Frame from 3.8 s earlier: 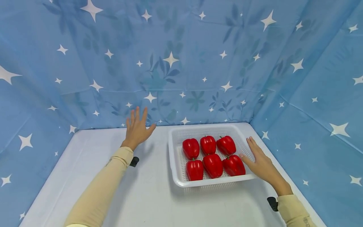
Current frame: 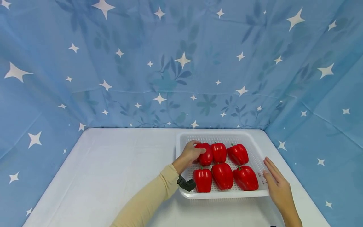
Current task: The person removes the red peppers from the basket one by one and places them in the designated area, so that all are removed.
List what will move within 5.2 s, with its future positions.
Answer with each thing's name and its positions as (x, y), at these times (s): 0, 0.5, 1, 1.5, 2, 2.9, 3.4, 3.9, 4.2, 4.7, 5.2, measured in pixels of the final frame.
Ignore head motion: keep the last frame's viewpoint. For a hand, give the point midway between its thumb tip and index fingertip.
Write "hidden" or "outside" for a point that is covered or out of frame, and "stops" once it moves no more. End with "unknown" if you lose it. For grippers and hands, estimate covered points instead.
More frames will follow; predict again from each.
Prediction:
red bell pepper: (204, 154) (205, 152) (202, 148) (192, 143) (176, 140) (161, 147) (160, 149) stops
left hand: (207, 147) (208, 144) (204, 140) (193, 135) (177, 131) (162, 139) (161, 143) (162, 144) (162, 143) (157, 135) (161, 126)

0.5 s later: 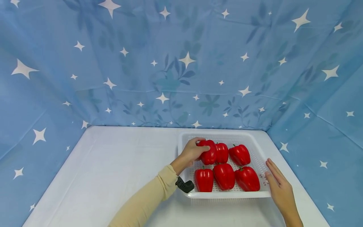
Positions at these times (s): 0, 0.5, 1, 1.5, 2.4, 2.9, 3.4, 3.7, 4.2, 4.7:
red bell pepper: (208, 152) (205, 148) (195, 143) (179, 139) (164, 146) (163, 149) stops
left hand: (210, 144) (206, 140) (196, 134) (180, 130) (165, 138) (164, 142) (165, 143) (165, 143) (159, 134) (164, 125)

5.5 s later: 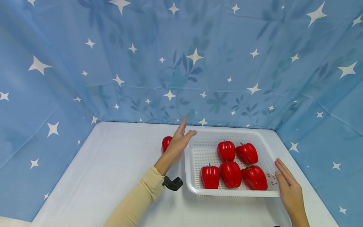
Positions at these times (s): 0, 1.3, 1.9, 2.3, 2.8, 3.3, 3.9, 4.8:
red bell pepper: (210, 177) (210, 177) (212, 178) (213, 178) (214, 178) (216, 176) (214, 167) (194, 158)
left hand: (193, 124) (222, 161) (223, 168) (224, 173) (224, 172) (226, 170) (223, 158) (202, 148)

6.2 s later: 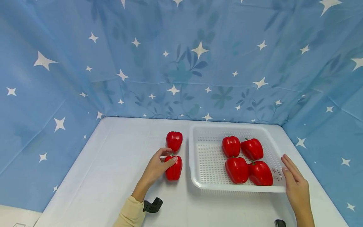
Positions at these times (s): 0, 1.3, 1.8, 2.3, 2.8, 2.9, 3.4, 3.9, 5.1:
left hand: (177, 156) (173, 150) (173, 132) (188, 122) (209, 120) (211, 119) (224, 122) (230, 127) (235, 141)

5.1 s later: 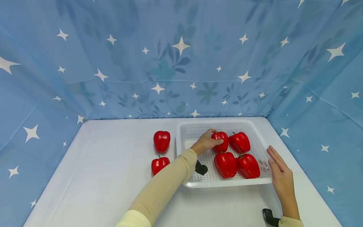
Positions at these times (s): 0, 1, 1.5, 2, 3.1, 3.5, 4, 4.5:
red bell pepper: (220, 142) (221, 140) (218, 136) (211, 131) (194, 128) (183, 128) (167, 130) (150, 133)
left hand: (223, 136) (224, 135) (222, 130) (213, 123) (196, 120) (184, 121) (166, 122) (148, 126)

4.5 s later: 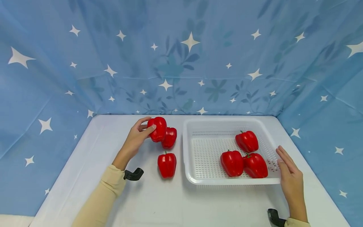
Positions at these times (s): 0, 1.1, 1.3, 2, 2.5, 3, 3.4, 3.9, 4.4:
red bell pepper: (157, 129) (151, 139) stops
left hand: (155, 123) (149, 134) (149, 134) (148, 133) (144, 124) (150, 117) (162, 114) (181, 112) (195, 113)

